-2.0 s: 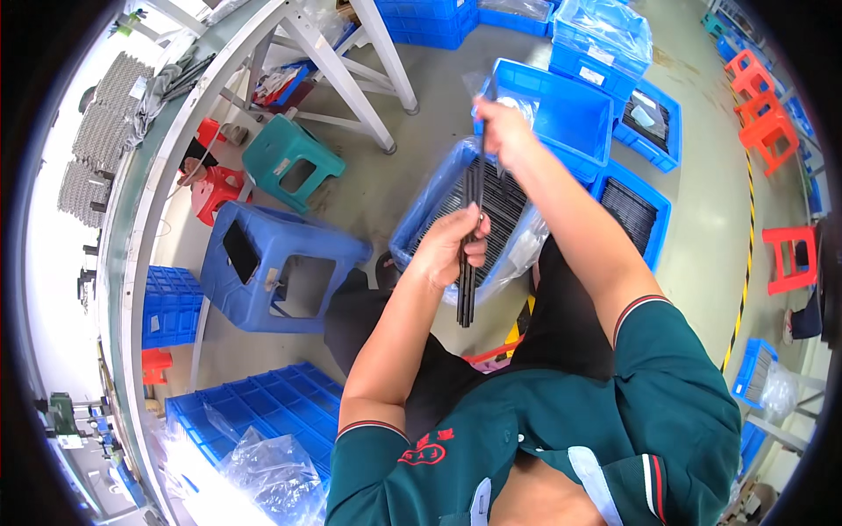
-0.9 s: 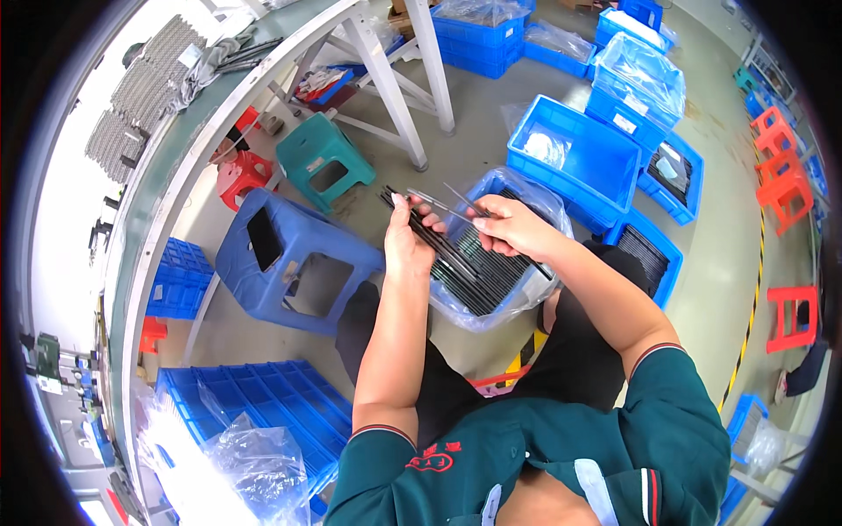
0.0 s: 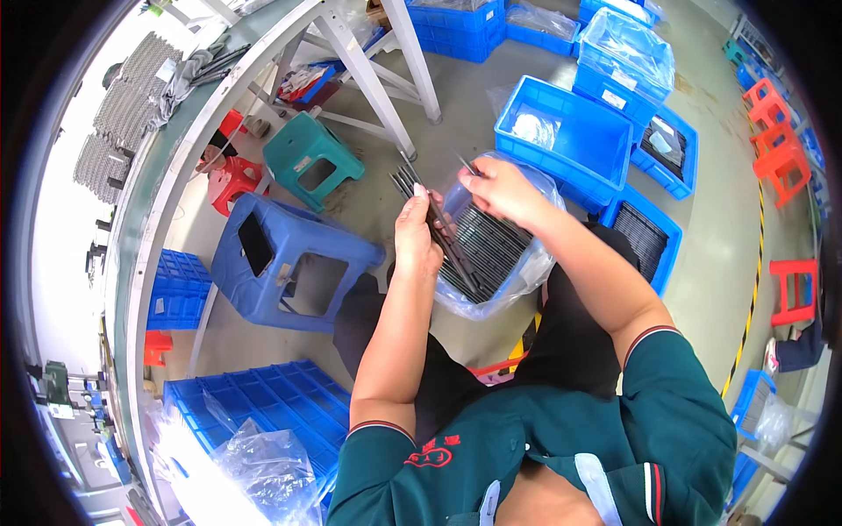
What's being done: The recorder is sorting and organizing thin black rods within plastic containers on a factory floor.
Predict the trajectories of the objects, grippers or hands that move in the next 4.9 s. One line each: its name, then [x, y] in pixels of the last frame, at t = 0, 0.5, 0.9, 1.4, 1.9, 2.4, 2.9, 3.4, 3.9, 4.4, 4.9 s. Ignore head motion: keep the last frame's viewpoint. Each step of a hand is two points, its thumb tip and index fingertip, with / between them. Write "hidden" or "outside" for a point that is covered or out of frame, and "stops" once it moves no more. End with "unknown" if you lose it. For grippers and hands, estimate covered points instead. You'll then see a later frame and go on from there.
bundle of thin black rods: [438, 233] [473, 249] [465, 262] [467, 255] [423, 228] [440, 226] [439, 230] [446, 237] [465, 244] [468, 255] [464, 236]
small metal ring gauge: hidden hidden [471, 223] hidden hidden hidden hidden hidden hidden [469, 215] [459, 194]
left hand: [422, 186]/[439, 201] [475, 200]/[485, 221] [463, 213]/[476, 232] [445, 198]/[465, 217] [401, 186]/[419, 193] [413, 184]/[436, 192] [410, 181]/[430, 189] [427, 188]/[441, 204] [451, 192]/[465, 211] [461, 204]/[472, 224] [449, 182]/[468, 205]
right hand: [460, 179]/[461, 186] [482, 134]/[487, 151] [537, 98]/[536, 116] [450, 188]/[462, 203] [474, 209]/[456, 190] [467, 217]/[451, 192] [456, 213]/[441, 188] [450, 188]/[444, 195] [446, 168]/[452, 185] [504, 116]/[507, 135] [439, 165]/[437, 190]

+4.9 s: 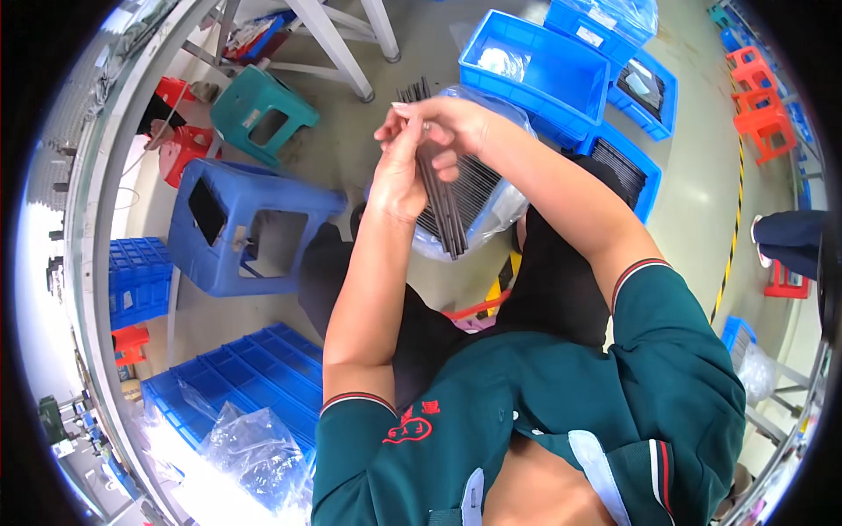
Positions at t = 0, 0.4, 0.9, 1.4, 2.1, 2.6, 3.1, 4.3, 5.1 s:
bundle of thin black rods: [434, 174] [454, 106] [456, 168] hidden hidden hidden hidden hidden hidden
small metal ring gauge: [426, 126] [333, 148] [311, 182] [306, 191] [312, 189] [312, 190] [313, 190] [374, 138] [398, 162]
left hand: [414, 114]/[437, 138] [319, 143]/[341, 153] [291, 175]/[324, 193] [285, 182]/[320, 200] [289, 180]/[323, 198] [290, 180]/[325, 199] [291, 180]/[326, 199] [359, 127]/[382, 148] [391, 152]/[399, 170]
right hand: [402, 96]/[401, 124] [427, 64]/[440, 82] [437, 162]/[452, 155] [447, 175]/[459, 159] [471, 170]/[476, 162] [470, 172]/[477, 159] [483, 161]/[489, 155] [566, 85]/[567, 82] [605, 231]/[611, 221]

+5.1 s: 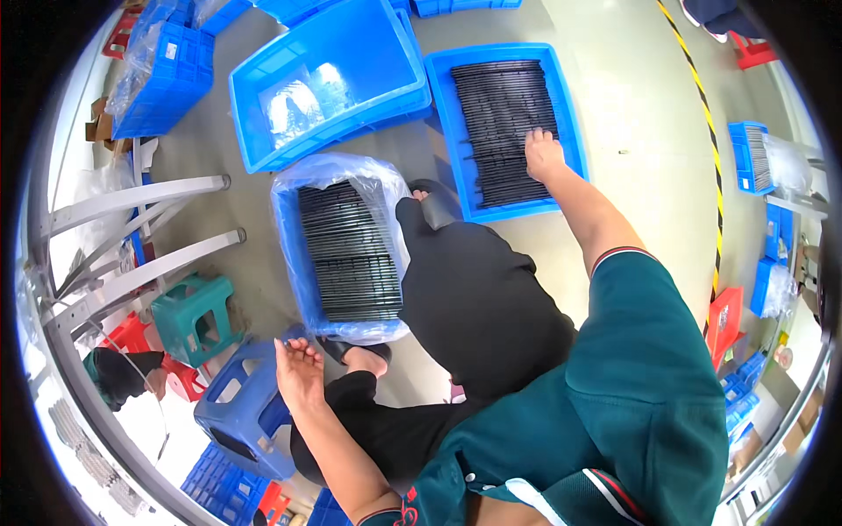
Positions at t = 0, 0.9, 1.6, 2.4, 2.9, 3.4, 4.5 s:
bundle of thin black rods: hidden [515, 159] [529, 168] [548, 144] [537, 143] [181, 348] [259, 359]
small metal ring gauge: [286, 342] [288, 336] [281, 345] [268, 367] [248, 382] [235, 401] [231, 402]
left hand: [274, 341]/[293, 346] [276, 335]/[295, 341] [269, 343]/[288, 347] [256, 368]/[276, 369] [237, 383]/[257, 381] [225, 402]/[242, 399] [226, 408]/[235, 394]
right hand: [535, 154]/[534, 139] [526, 158]/[522, 148] [536, 166]/[533, 162] [556, 148]/[559, 145] [533, 156]/[552, 173] [218, 369]/[232, 349] [288, 370]/[300, 358]

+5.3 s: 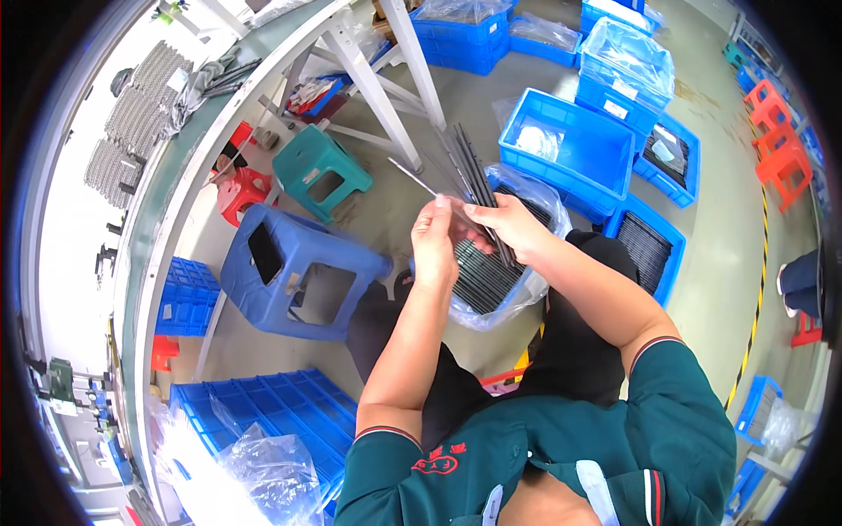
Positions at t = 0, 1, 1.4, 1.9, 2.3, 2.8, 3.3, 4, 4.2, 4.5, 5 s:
bundle of thin black rods: [479, 192] [546, 142] [464, 180] [466, 210] [476, 216] [475, 201] [500, 173] [468, 184] [464, 186] [474, 196] [468, 220]
small metal ring gauge: hidden [464, 232] [476, 235] [390, 206] hidden hidden hidden [484, 236] hidden hidden hidden
left hand: [440, 199]/[458, 207] [464, 228]/[473, 248] [470, 230]/[471, 251] [375, 201]/[398, 204] [399, 196]/[419, 204] [450, 198]/[463, 212] [481, 215]/[494, 238] [473, 223]/[486, 247] [459, 221]/[470, 240] [394, 200]/[414, 207] [392, 197]/[412, 204]
right hand: [465, 206]/[466, 215] [524, 133]/[529, 152] [463, 199]/[477, 212] [464, 233]/[473, 233] [464, 231]/[476, 236] [461, 203]/[465, 218] [482, 182]/[484, 195] [464, 197]/[476, 209] [461, 201]/[473, 210] [471, 213]/[477, 213] [471, 240]/[478, 227]

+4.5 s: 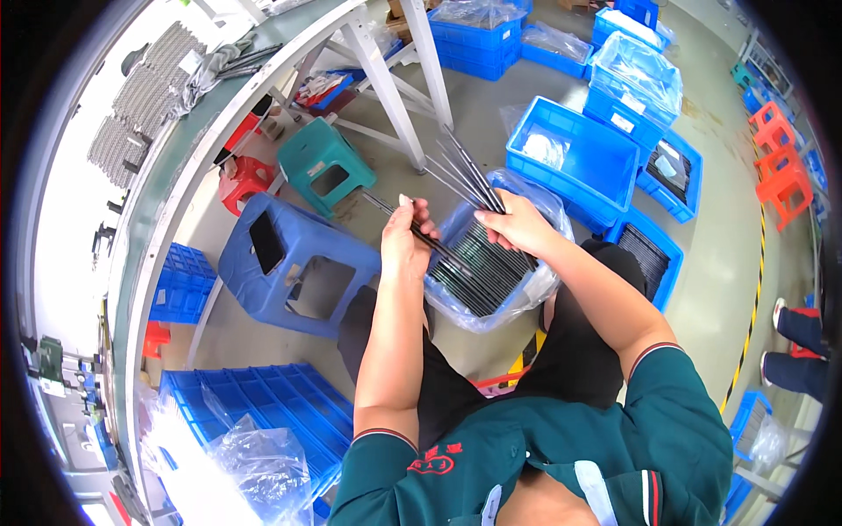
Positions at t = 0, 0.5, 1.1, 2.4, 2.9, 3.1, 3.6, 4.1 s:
bundle of thin black rods: [484, 197] [476, 221] [480, 222] [529, 167] [479, 187] [489, 202] [487, 222] [490, 186]
left hand: [404, 196]/[423, 205] [403, 193]/[422, 202] [417, 188]/[436, 200] [474, 221]/[488, 238] [454, 209]/[467, 224] [417, 198]/[434, 208] [418, 194]/[437, 201] [446, 199]/[458, 215]
right hand: [480, 214]/[486, 214] [478, 240]/[486, 228] [471, 231]/[485, 239] [513, 150]/[521, 168] [471, 197]/[485, 205] [480, 208]/[489, 213] [475, 230]/[486, 232] [479, 199]/[485, 202]

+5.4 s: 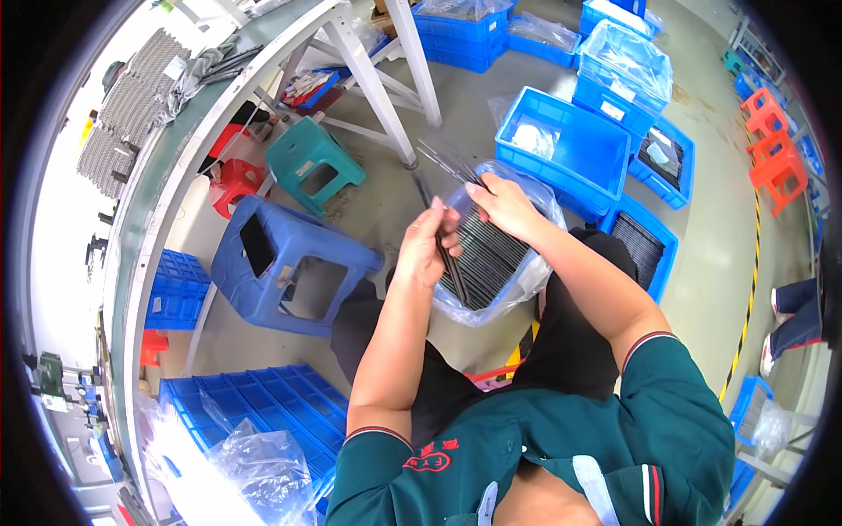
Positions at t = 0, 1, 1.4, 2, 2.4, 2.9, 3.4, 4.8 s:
bundle of thin black rods: [463, 191] [463, 215] [460, 213] [487, 251] [473, 244] [446, 239] [424, 232] [476, 247]
left hand: [436, 200]/[449, 216] [416, 190]/[436, 198] [430, 193]/[444, 208] [493, 227]/[495, 252] [466, 210]/[479, 233] [429, 198]/[448, 212] [390, 193]/[412, 196] [476, 207]/[486, 229]
right hand: [468, 189]/[482, 201] [466, 218]/[475, 222] [463, 198]/[471, 207] [523, 121]/[524, 139] [486, 152]/[491, 173] [473, 180]/[482, 196] [471, 220]/[475, 220] [470, 165]/[478, 181]

